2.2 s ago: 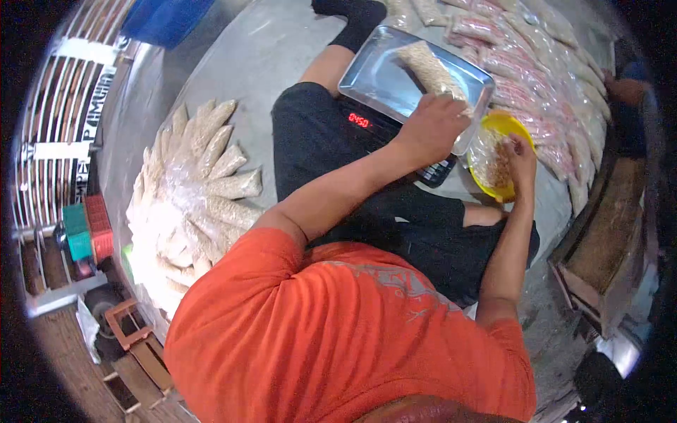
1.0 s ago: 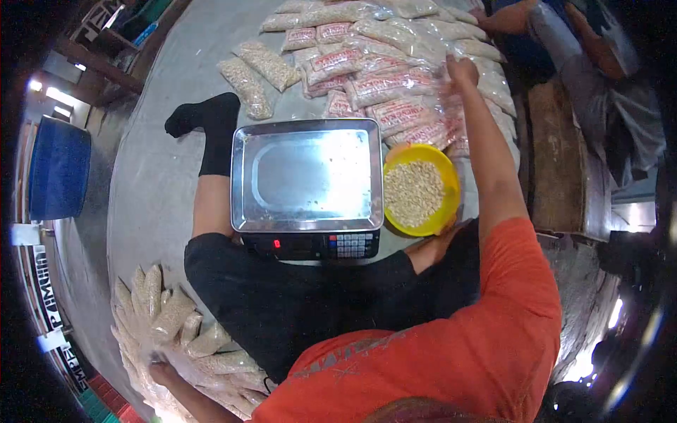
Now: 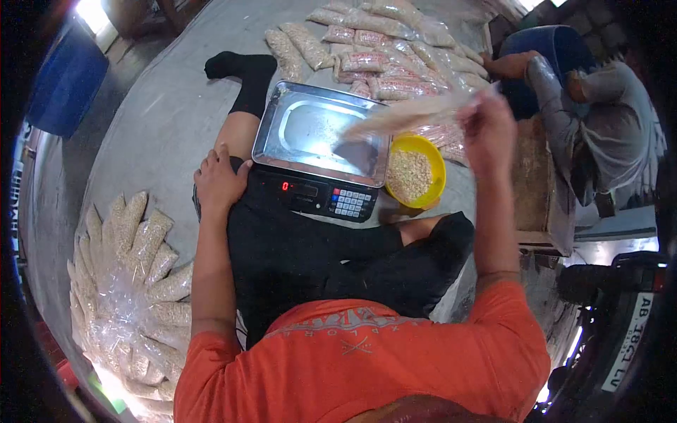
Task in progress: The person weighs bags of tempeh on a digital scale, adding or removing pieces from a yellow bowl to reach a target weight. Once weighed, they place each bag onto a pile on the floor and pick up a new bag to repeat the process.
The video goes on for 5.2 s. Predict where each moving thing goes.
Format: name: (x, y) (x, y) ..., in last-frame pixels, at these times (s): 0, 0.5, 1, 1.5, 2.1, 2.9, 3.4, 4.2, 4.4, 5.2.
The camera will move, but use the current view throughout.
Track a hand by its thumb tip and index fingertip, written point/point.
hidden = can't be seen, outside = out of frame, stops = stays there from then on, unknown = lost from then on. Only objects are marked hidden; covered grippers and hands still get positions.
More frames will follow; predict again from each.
clear bag of tempeh soybeans: (402, 116) (317, 125) (317, 125) (317, 125) (317, 125) (320, 124) (311, 122) (322, 123) stops
clear bag of tempeh soybeans: hidden hidden hidden (452, 59) (463, 182) (463, 182) (463, 182) (463, 182) (452, 169) (487, 182)
left hand: (244, 160)/(221, 144) (223, 146)/(217, 139) (218, 122)/(213, 123) (220, 129)/(215, 129) (400, 158)/(393, 145) (387, 158)/(391, 150) (339, 134)/(343, 128) (360, 167)/(358, 160) (384, 239)/(379, 232) (386, 173)/(398, 150)
right hand: (478, 93)/(472, 95) (406, 84)/(407, 91) (404, 41)/(408, 40) (484, 41)/(488, 46) (407, 150)/(407, 147) (380, 169)/(376, 155) (356, 163)/(363, 157) (421, 160)/(426, 155) (441, 142)/(445, 130) (516, 160)/(517, 159)

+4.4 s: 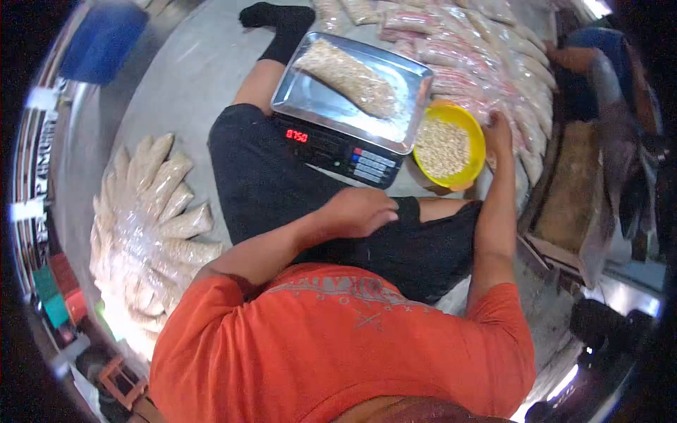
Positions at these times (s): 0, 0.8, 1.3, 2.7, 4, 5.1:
clear bag of tempeh soybeans: (348, 77) (348, 77) (302, 71) hidden (191, 200) (191, 200)
clear bag of tempeh soybeans: (494, 153) (529, 178) (514, 133) (357, 80) (357, 80) (362, 82)
clear bag of tempeh soybeans: hidden hidden hidden (476, 20) (508, 142) (504, 146)
left hand: (393, 213)/(391, 204) (409, 139)/(425, 115) (288, 68)/(289, 49) (182, 101)/(186, 105) (260, 134)/(237, 118) (442, 113)/(438, 108)
right hand: (485, 120)/(492, 109) (564, 162)/(566, 161) (583, 86)/(570, 80) outside (485, 110)/(492, 100) (460, 134)/(451, 128)

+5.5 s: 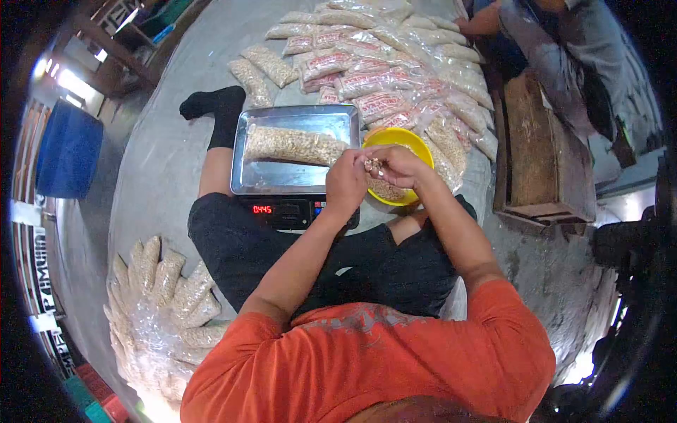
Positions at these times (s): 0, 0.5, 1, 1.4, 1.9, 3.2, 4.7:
clear bag of tempeh soybeans: (296, 146) (287, 145) (287, 145) (291, 146) (302, 146) (296, 144) (136, 241)
clear bag of tempeh soybeans: (450, 143) (450, 143) (450, 143) (450, 143) hidden (451, 140) (263, 149)
left hand: (362, 155)/(359, 152) (329, 151)/(328, 150) (332, 151)/(330, 149) (343, 159)/(342, 153) (374, 238)/(372, 232) (321, 147)/(318, 143) (293, 152)/(288, 132)
right hand: (369, 149)/(358, 154) (338, 146)/(332, 154) (340, 143)/(337, 152) (383, 150)/(388, 147) (429, 117)/(433, 100) (445, 109)/(451, 102) (315, 129)/(310, 129)

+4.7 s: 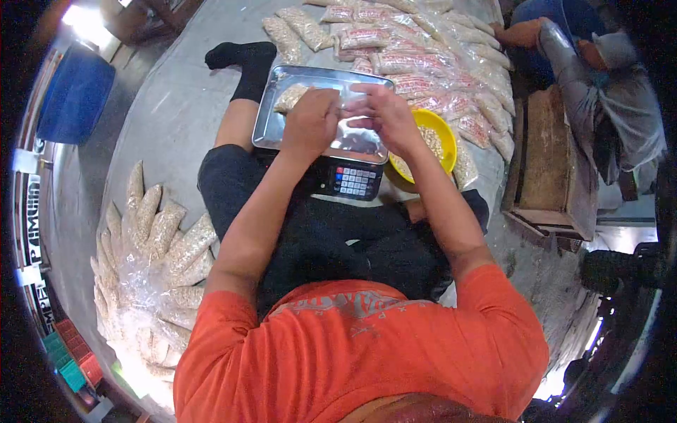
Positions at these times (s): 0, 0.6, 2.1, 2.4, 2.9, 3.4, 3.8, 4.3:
clear bag of tempeh soybeans: (304, 102) (323, 105) (336, 117) (335, 114) (184, 207) (169, 231) stops
clear bag of tempeh soybeans: (464, 164) (464, 164) (464, 164) (464, 164) (464, 150) (506, 162) (353, 93) (326, 112)
left hand: (335, 109)/(335, 88) (357, 122)/(362, 111) (411, 163)/(411, 145) (387, 147)/(393, 137) (113, 158)/(107, 151) (134, 251)/(130, 252) (231, 157)/(215, 146) (228, 113)/(213, 112)
right hand: (364, 91)/(355, 91) (413, 151)/(415, 147) (413, 148)/(414, 142) (423, 137)/(423, 128) (449, 111)/(456, 103) (534, 124)/(529, 131) (436, 76)/(432, 85) (418, 17)/(424, 13)

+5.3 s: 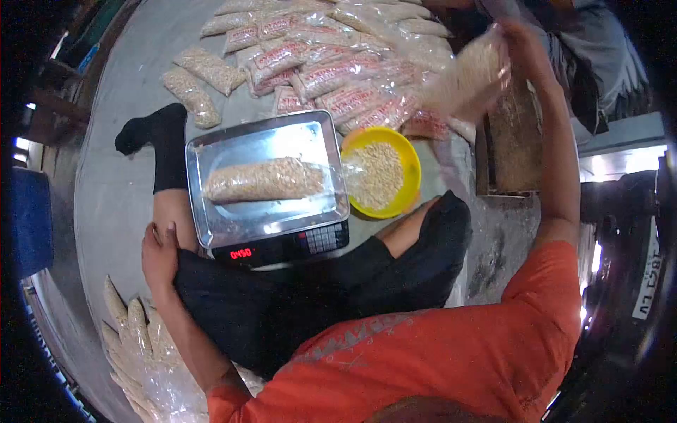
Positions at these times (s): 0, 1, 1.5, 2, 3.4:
clear bag of tempeh soybeans: (264, 181) (258, 172) (140, 310) (145, 318) (168, 338)
clear bag of tempeh soybeans: (465, 79) (441, 153) (428, 156) (492, 188) (271, 182)
left hand: (169, 222)/(153, 222) (338, 185)/(342, 166) (65, 306)/(59, 299) (150, 344)/(148, 357) (379, 180)/(367, 158)
right hand: (503, 35)/(496, 24) (414, 98)/(426, 86) (424, 120)/(431, 112) (508, 122)/(500, 108) (417, 116)/(423, 108)

